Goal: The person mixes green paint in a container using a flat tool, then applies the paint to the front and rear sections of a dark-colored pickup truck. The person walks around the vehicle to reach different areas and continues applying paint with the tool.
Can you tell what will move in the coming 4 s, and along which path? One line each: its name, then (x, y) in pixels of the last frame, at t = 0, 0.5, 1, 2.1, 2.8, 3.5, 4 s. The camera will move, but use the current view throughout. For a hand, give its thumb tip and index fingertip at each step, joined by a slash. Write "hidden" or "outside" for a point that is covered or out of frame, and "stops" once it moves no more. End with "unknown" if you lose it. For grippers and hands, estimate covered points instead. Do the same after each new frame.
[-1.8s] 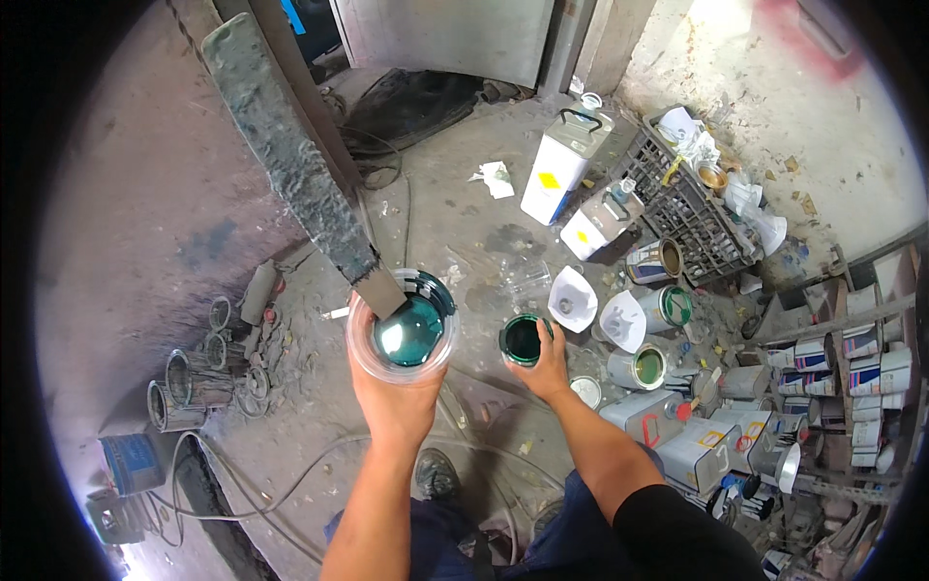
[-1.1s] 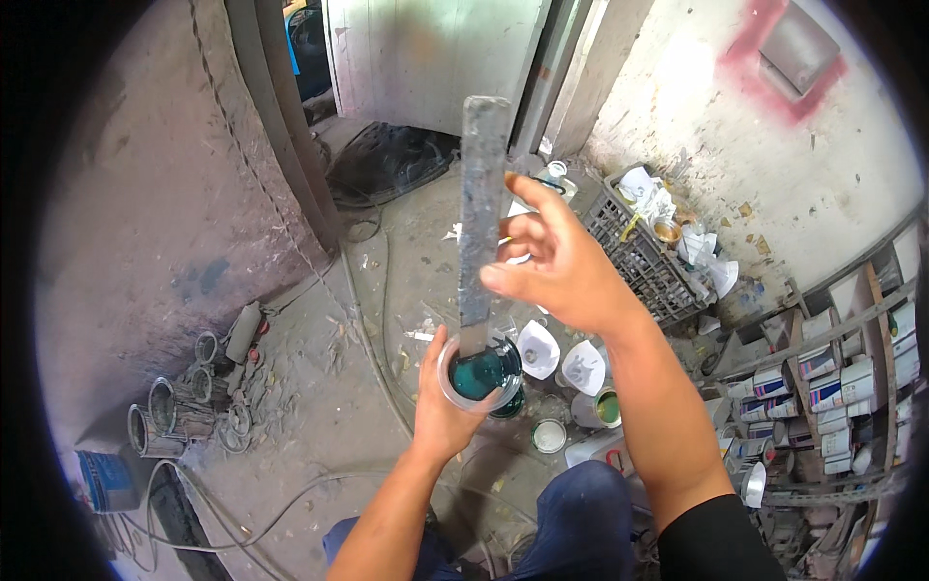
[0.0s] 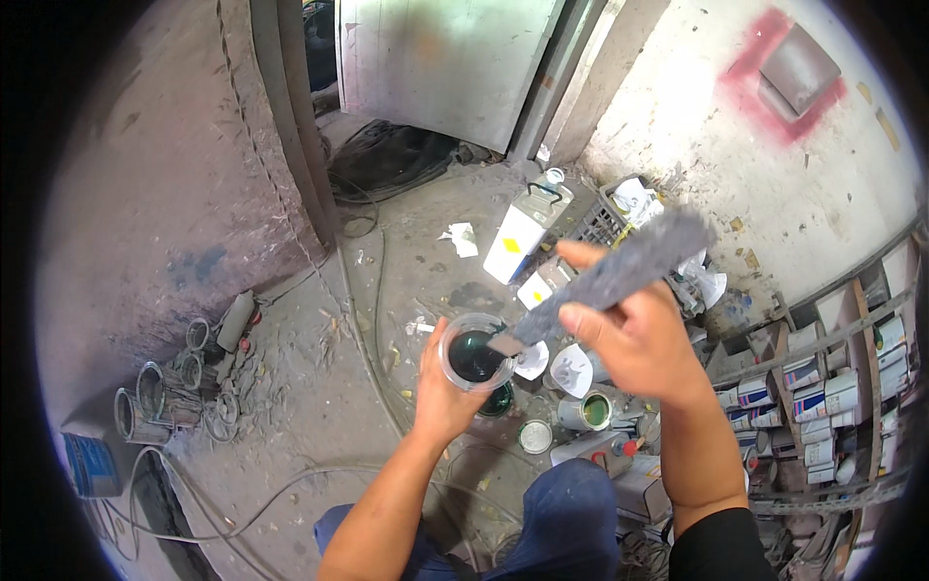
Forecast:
clear plastic cup of green paint: (478, 353) (480, 355) (482, 354) (484, 351) (489, 355) (496, 357) (498, 359)
flat paint-crusted stirring stick: (598, 288) (577, 274) (567, 336) (622, 297) (616, 317) (588, 356) (620, 310)
left hand: (497, 377)/(462, 329) (497, 379)/(462, 331) (499, 383)/(468, 332) (502, 375)/(460, 327) (507, 378)/(470, 329) (512, 381)/(483, 332) (510, 382)/(478, 335)
right hand: (558, 325)/(556, 263) (540, 318)/(535, 256) (535, 356)/(516, 294) (695, 269)/(686, 238) (590, 335)/(593, 266) (549, 367)/(527, 316) (585, 343)/(571, 282)

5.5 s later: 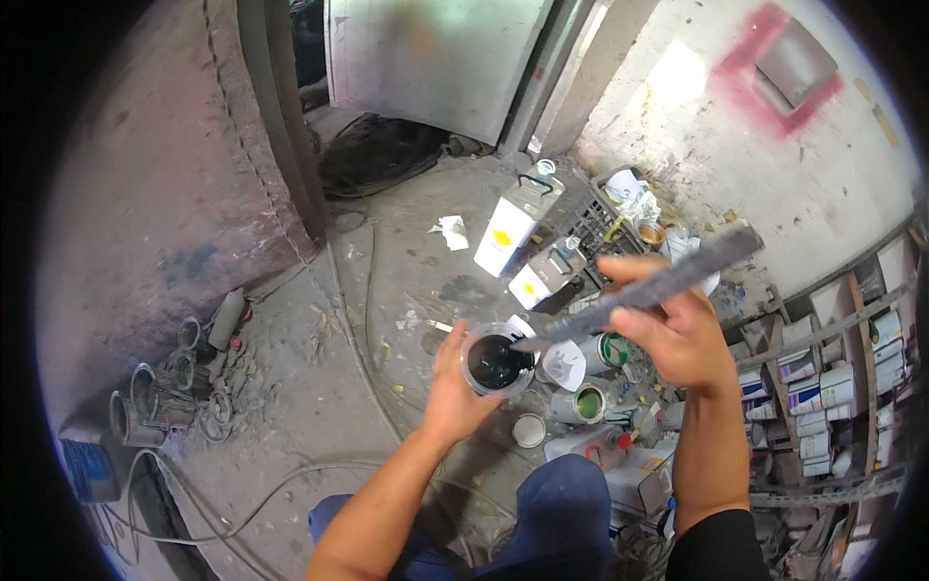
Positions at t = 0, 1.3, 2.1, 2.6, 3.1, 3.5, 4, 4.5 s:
clear plastic cup of green paint: (498, 362) (498, 352) (504, 353) (506, 391) (551, 571) hidden hidden hidden
flat paint-crusted stirring stick: (639, 295) (614, 319) (628, 318) (647, 336) hidden hidden hidden hidden
cigarette: (441, 325) (440, 319) (447, 320) (446, 349) (356, 482) hidden hidden hidden
left hand: (508, 387)/(480, 337) (508, 377)/(482, 328) (517, 378)/(489, 326) (520, 416)/(487, 358) outside/(483, 502) unknown
right hand: (602, 329)/(589, 280) (664, 304)/(665, 280) (699, 300)/(692, 276) (618, 357)/(610, 301) unknown

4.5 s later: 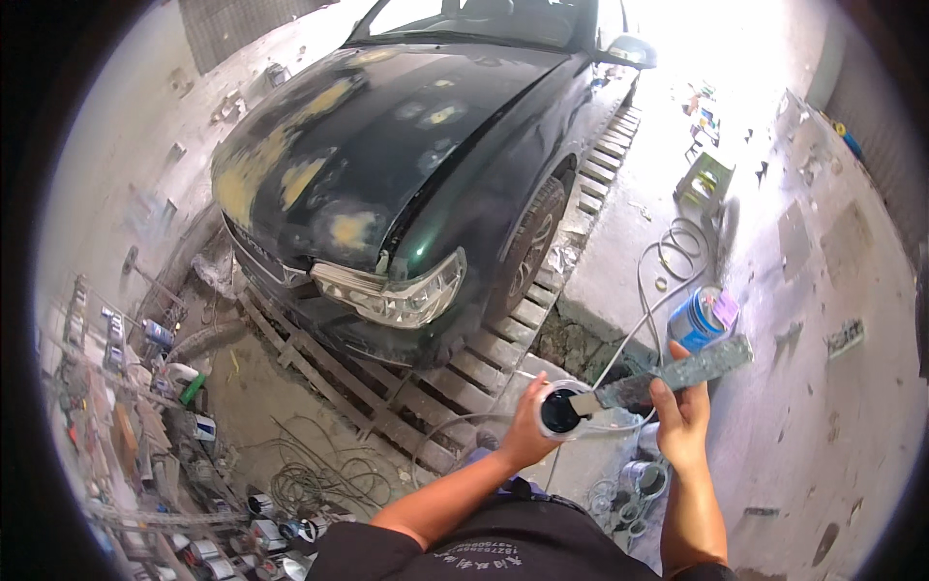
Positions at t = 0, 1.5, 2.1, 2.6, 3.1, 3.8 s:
clear plastic cup of green paint: (563, 411) (459, 277) (450, 269) (445, 269) (434, 272) (408, 273)
flat paint-crusted stirring stick: (660, 381) (474, 200) (470, 197) (464, 194) (456, 195) (436, 197)
cigarette: (527, 376) hidden (422, 302) (417, 302) (408, 308) (381, 310)
left hand: (571, 427)/(556, 387) (479, 277)/(441, 279) (470, 268)/(429, 274) (465, 265)/(424, 274) (455, 269)/(414, 280) (432, 272)/(389, 280)
right hand: (655, 384)/(671, 349) (473, 187)/(461, 178) (482, 164)/(470, 158) (476, 162)/(464, 155) (469, 164)/(456, 157) (451, 164)/(442, 157)

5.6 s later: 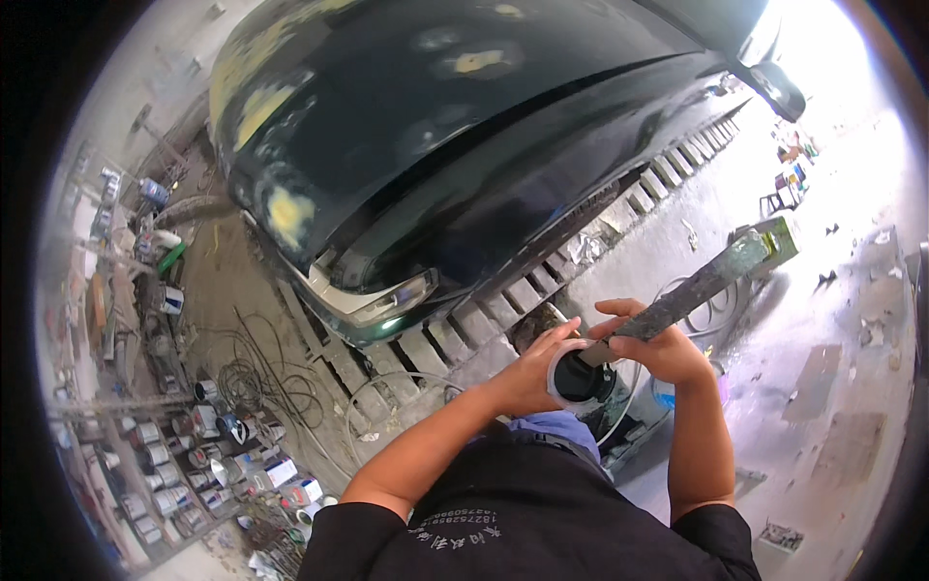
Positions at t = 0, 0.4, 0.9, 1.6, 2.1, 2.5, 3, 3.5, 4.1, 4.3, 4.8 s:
clear plastic cup of green paint: (581, 376) (653, 369) (746, 359) (786, 320) (806, 285) (817, 253) (819, 224) (824, 197) (824, 175) (822, 169) (824, 158)
flat paint-crusted stirring stick: (679, 299) (739, 332) (796, 372) (816, 352) (829, 311) (839, 273) (839, 241) (841, 212) (841, 187) (838, 181) (837, 168)
cigarette: hidden (633, 317) (732, 273) (855, 208) (874, 201) (861, 169) (855, 142) (848, 133) (842, 125) (841, 121) (840, 115)
left hand: (571, 403)/(587, 338) (629, 393)/(651, 332) (717, 326)/(735, 292) (845, 172)/(857, 193) (856, 162)/(870, 177) (849, 145)/(860, 152) (844, 122)/(853, 130) (842, 123)/(841, 130) (833, 113)/(835, 115) (834, 109)/(836, 113) (835, 103)/(840, 112)
right hand: (612, 340)/(600, 305) (692, 349)/(690, 319) (770, 359)/(772, 345) (804, 332)/(804, 336) (818, 294)/(818, 298) (829, 260)/(829, 265) (830, 230)/(830, 235) (833, 202)/(833, 206) (833, 179)/(833, 183) (831, 173)/(831, 178) (830, 161)/(831, 164)

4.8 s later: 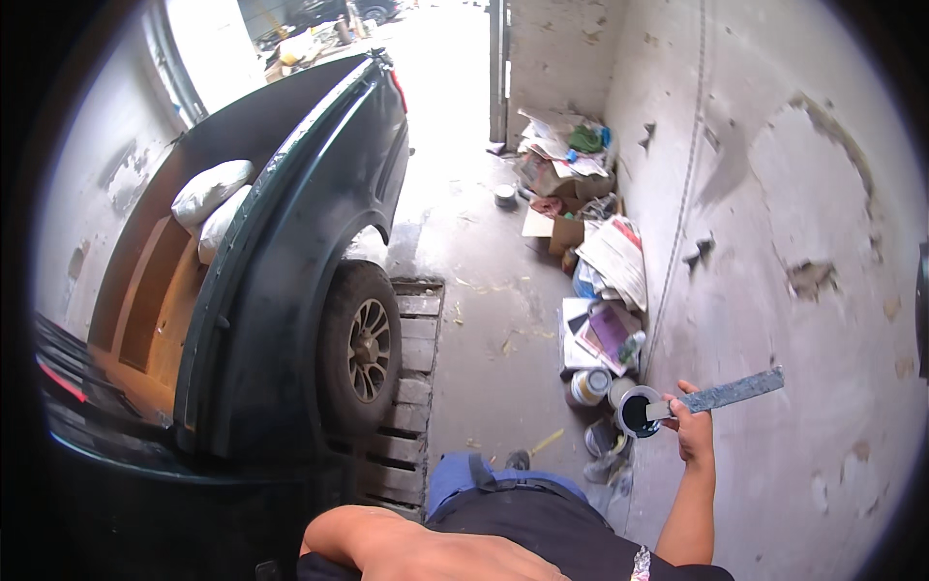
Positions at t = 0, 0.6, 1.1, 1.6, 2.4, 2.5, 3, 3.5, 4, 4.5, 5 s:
clear plastic cup of green paint: (642, 413) (606, 239) (568, 156) (534, 107) (485, 68) (479, 65) (453, 59) (423, 61) (409, 64) stops
flat paint-crusted stirring stick: (714, 398) (663, 220) (609, 137) (564, 87) (508, 52) (500, 50) (466, 41) (425, 43) (401, 49) stops
cigarette: (640, 565) (504, 66) (486, 39) (441, 77) (429, 100) (428, 103) (420, 85) (401, 51) (422, 1) stops
left hand: outside (393, 90)/(474, 61) (458, 40)/(486, 45) (448, 83)/(446, 80) (431, 100)/(428, 104) (430, 100)/(424, 108) (422, 85)/(422, 87) (409, 48)/(407, 50) outside stops
right hand: (674, 402)/(680, 384) (630, 225)/(636, 220) (586, 143)/(590, 142) (545, 95)/(548, 95) (493, 59)/(495, 60) (486, 57)/(487, 57) (457, 48)/(457, 50) (422, 50)/(418, 53) (404, 55)/(397, 59) stops

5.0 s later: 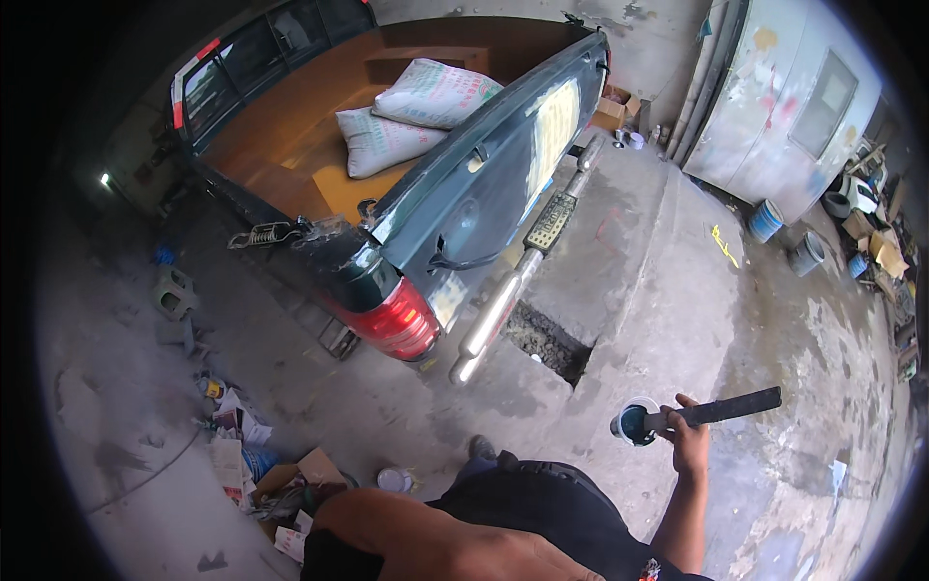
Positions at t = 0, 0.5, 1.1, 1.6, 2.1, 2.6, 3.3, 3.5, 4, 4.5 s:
clear plastic cup of green paint: (636, 423) (650, 431) (678, 454) (698, 473) (694, 408) (674, 377) (700, 377) (681, 380) (607, 412) (500, 433)
flat paint-crusted stirring stick: (711, 411) (722, 427) (740, 463) (750, 488) (766, 407) (762, 339) (738, 294) (705, 276) (654, 302) (509, 345)
cigarette: (649, 571) (689, 434) (697, 353) (670, 375) (694, 371) (699, 358) (707, 338) (682, 338) (583, 373) hidden
left hand: outside outside (694, 415)/(713, 369) (661, 404)/(671, 389) (670, 437)/(694, 384) (678, 394)/(691, 350) (702, 400)/(709, 354) (689, 402)/(688, 351) (619, 428)/(602, 379) (519, 440)/(473, 412)
right hand: (673, 414)/(679, 397) (686, 427)/(692, 410) (709, 457)/(716, 444) (723, 475)/(728, 464) (737, 404)/(738, 391) (744, 376)/(748, 357) (863, 434)/(854, 366) (856, 428)/(849, 365) (743, 332)/(732, 304) (507, 369)/(487, 328)

